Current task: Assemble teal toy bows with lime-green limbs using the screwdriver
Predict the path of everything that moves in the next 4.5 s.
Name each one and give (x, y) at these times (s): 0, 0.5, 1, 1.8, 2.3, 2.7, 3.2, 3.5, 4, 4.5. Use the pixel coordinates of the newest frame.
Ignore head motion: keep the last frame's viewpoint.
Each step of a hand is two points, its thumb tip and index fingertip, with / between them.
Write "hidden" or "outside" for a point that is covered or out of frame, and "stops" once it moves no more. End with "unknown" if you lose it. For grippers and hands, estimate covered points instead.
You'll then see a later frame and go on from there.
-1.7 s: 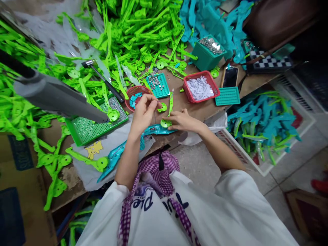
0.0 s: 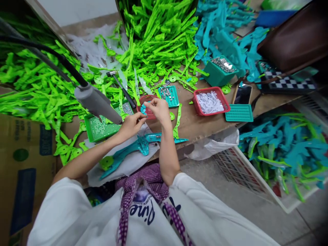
small teal plastic clip: (144, 105) (155, 122) (155, 127) (161, 130) (163, 128) (183, 113) (183, 115) (183, 115) (182, 114) hidden
left hand: (145, 119)/(147, 119) (155, 126)/(157, 122) (152, 128)/(155, 128) (160, 131)/(161, 131) (163, 129)/(163, 129) (180, 135)/(181, 130) (179, 138)/(180, 132) (179, 138)/(180, 131) (179, 136)/(179, 131) (180, 110)/(180, 110)
right hand: (144, 101)/(151, 110) (153, 119)/(157, 127) (157, 126)/(156, 128) (162, 130)/(162, 131) (163, 129)/(165, 130) (182, 112)/(184, 113) (182, 114)/(182, 115) (181, 115)/(182, 115) (178, 116)/(182, 114) (178, 117)/(183, 114)

